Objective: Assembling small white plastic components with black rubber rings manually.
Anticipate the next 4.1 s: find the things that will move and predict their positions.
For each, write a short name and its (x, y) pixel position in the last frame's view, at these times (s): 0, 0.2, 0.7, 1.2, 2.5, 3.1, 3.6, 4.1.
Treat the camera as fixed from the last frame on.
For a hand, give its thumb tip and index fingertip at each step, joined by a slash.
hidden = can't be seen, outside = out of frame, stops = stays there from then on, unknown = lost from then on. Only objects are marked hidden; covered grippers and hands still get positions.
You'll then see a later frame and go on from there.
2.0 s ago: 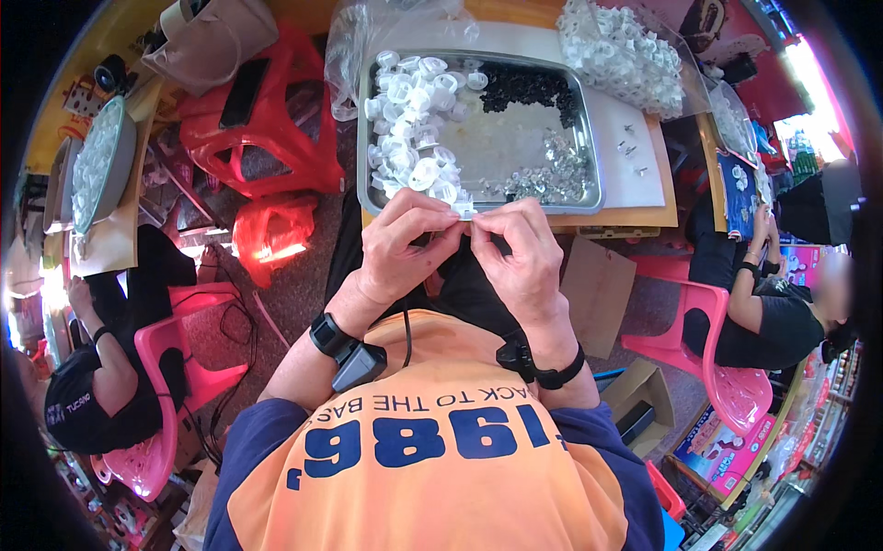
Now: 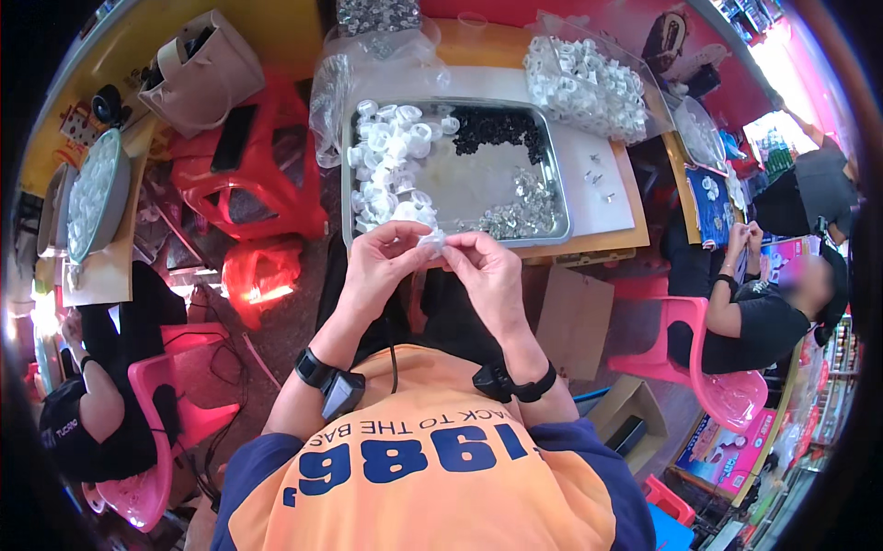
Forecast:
white plastic cap: (432, 244) (450, 242) (425, 242) (419, 236) (442, 228) (440, 232) (438, 235) (437, 238)
small metal clip: hidden hidden hidden hidden (464, 229) (444, 234) (437, 238) (437, 238)
left hand: (426, 247)/(426, 233) (428, 242)/(436, 226) (408, 238)/(420, 224) (397, 232)/(413, 218) (422, 225)/(441, 208) (422, 228)/(440, 215) (429, 234)/(440, 224) (428, 237)/(438, 229)
right hand: (446, 249)/(444, 241) (465, 243)/(460, 236) (495, 220)/(495, 213) (498, 197)/(501, 194) (470, 229)/(466, 224) (452, 241)/(454, 235) (449, 247)/(451, 247) (447, 257)/(440, 242)

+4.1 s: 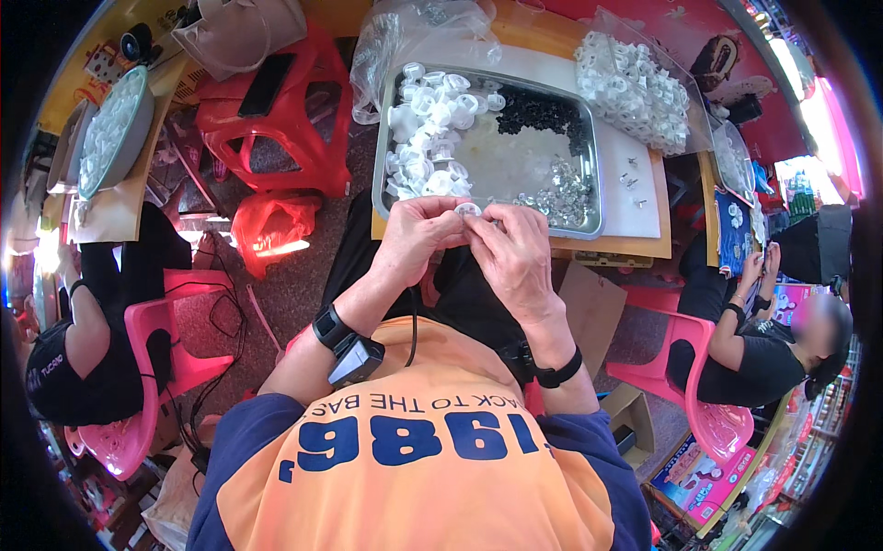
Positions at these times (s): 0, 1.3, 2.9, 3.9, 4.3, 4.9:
white plastic cap: (468, 212) (483, 234) (461, 216) (468, 224) (465, 227) (476, 234)
small metal clip: (468, 212) hidden (461, 216) (468, 226) (465, 228) (476, 235)
small black rubber piece: hidden hidden (535, 179) (529, 208) (537, 212) (513, 222)
left hand: (459, 210)/(469, 204) (470, 229)/(487, 221) (442, 202)/(461, 197) (447, 199)/(474, 204) (444, 203)/(472, 207) (452, 212)/(481, 214)
right hand: (476, 233)/(472, 216) (487, 250)/(486, 231) (546, 175)/(540, 173) (542, 212)/(536, 196) (550, 211)/(546, 207) (525, 224)/(519, 210)

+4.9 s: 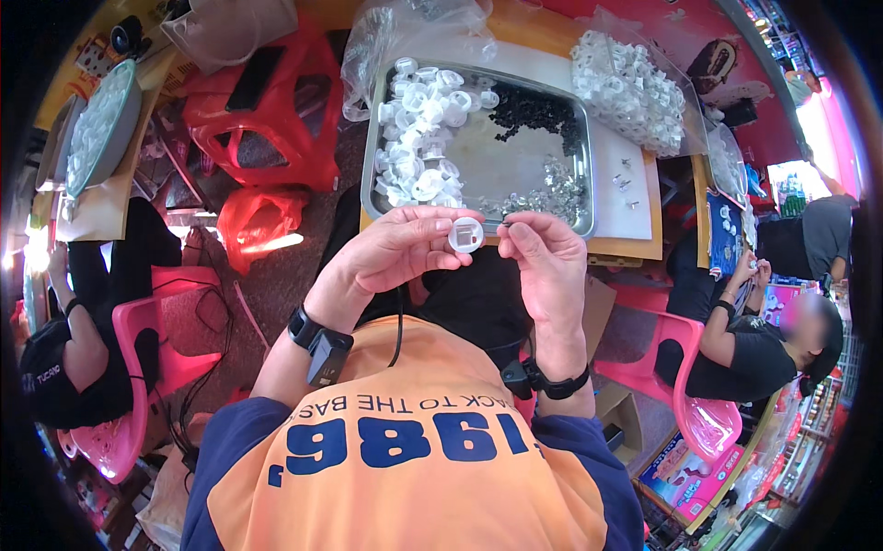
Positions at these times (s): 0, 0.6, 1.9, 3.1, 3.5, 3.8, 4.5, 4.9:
white plastic cap: (466, 236) (464, 244) (461, 232) (463, 242) (472, 232) (474, 225) (483, 214) (588, 142)
small black rubber piece: (505, 225) (469, 234) (469, 248) (467, 233) (473, 222) (474, 224) hidden hidden
left hand: (443, 214)/(472, 215) (448, 221)/(467, 222) (446, 212)/(463, 217) (451, 225)/(466, 226) (456, 227)/(462, 214) (461, 230)/(467, 212) (467, 222)/(470, 196) (404, 190)/(411, 181)
right hand: (517, 227)/(511, 212) (474, 240)/(480, 227) (480, 249)/(487, 241) (473, 237)/(482, 226) (482, 230)/(485, 222) (482, 230)/(488, 223) (490, 226)/(501, 226) (604, 144)/(600, 142)

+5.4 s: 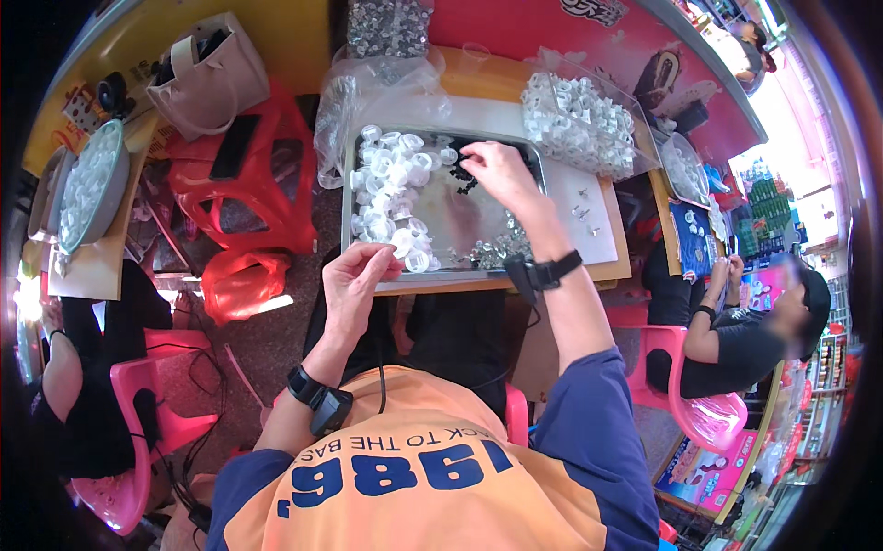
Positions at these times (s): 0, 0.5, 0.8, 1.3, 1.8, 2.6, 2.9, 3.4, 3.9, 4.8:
white plastic cap: (448, 156) (462, 184) (448, 245) (446, 261) (425, 261) (429, 267) (429, 269) (430, 269) (431, 270) (437, 273)
left hand: (387, 250)/(392, 249) (400, 247)/(399, 235) (440, 253)/(445, 228) (425, 247)/(431, 247) (406, 249)/(424, 245) (408, 254)/(428, 252) (410, 255)/(428, 253) unknown
right hand: (463, 164)/(462, 153) (469, 183)/(470, 175) (464, 233)/(451, 235) (460, 255)/(461, 246) (531, 228)/(532, 224) (503, 225)/(497, 226) (495, 232)/(497, 227) (504, 233)/(502, 232) (509, 232)/(504, 230) (500, 235)/(491, 229)

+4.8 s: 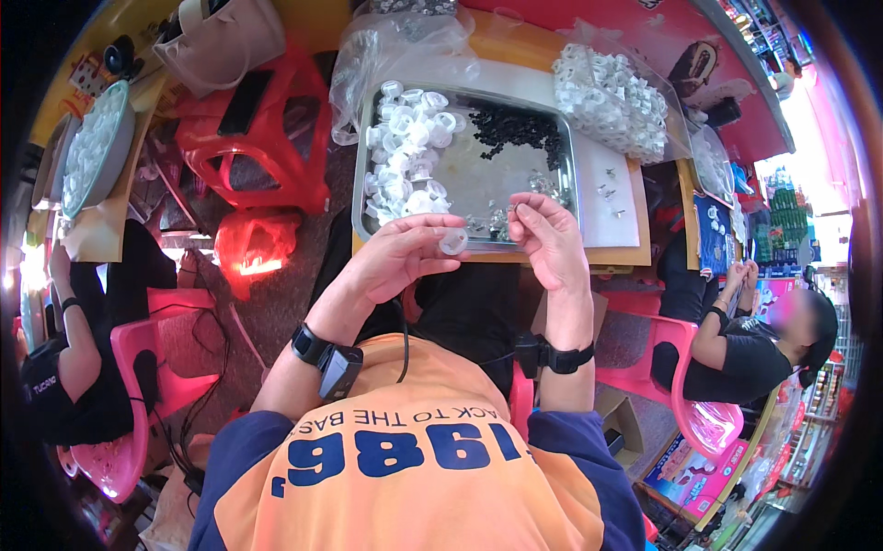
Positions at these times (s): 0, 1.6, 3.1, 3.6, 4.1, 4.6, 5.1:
small metal clip: (512, 208) (474, 245) hidden hidden hidden hidden (448, 231)
left hand: (437, 225)/(458, 220) (441, 227)/(461, 217) (436, 235)/(454, 227) (438, 235)/(456, 224) (433, 230)/(448, 216) (427, 230)/(444, 215) (428, 222)/(445, 207)
right hand: (521, 205)/(512, 198) (483, 249)/(486, 239) (464, 253)/(470, 249) (470, 249)/(476, 245) (462, 245)/(464, 239) (455, 246)/(457, 240) (453, 257)/(465, 222)

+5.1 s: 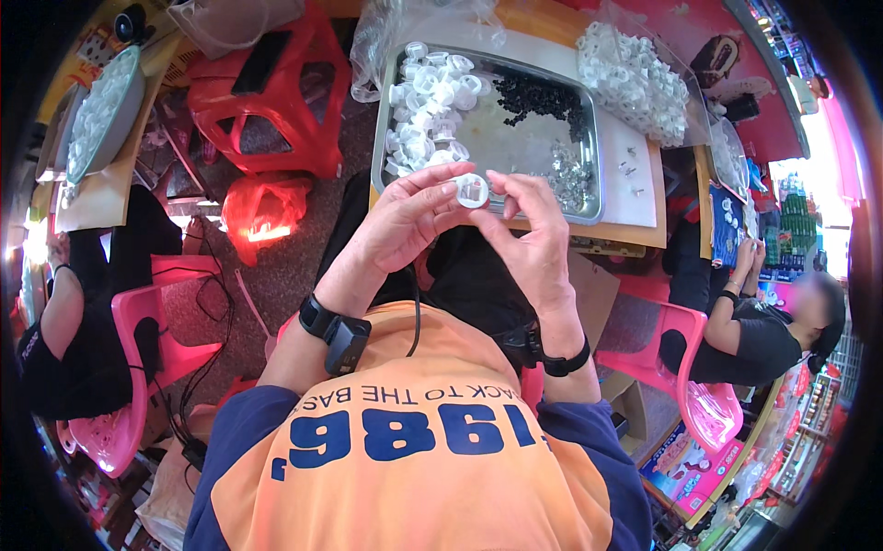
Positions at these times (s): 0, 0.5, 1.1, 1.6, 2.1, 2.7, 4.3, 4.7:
white plastic cap: (470, 190) (473, 204) (479, 207) (476, 209) (480, 210) (452, 180) (473, 209) (474, 207)
small metal clip: (470, 190) (473, 204) (479, 208) (476, 211) (465, 197) (452, 181) (473, 211) (474, 208)
left hand: (450, 179)/(468, 166) (459, 191)/(469, 189) (468, 194)/(478, 189) (463, 199)/(471, 196) (472, 197)/(482, 195) (431, 173)/(450, 162) (453, 188)/(477, 188) (453, 187)/(477, 185)

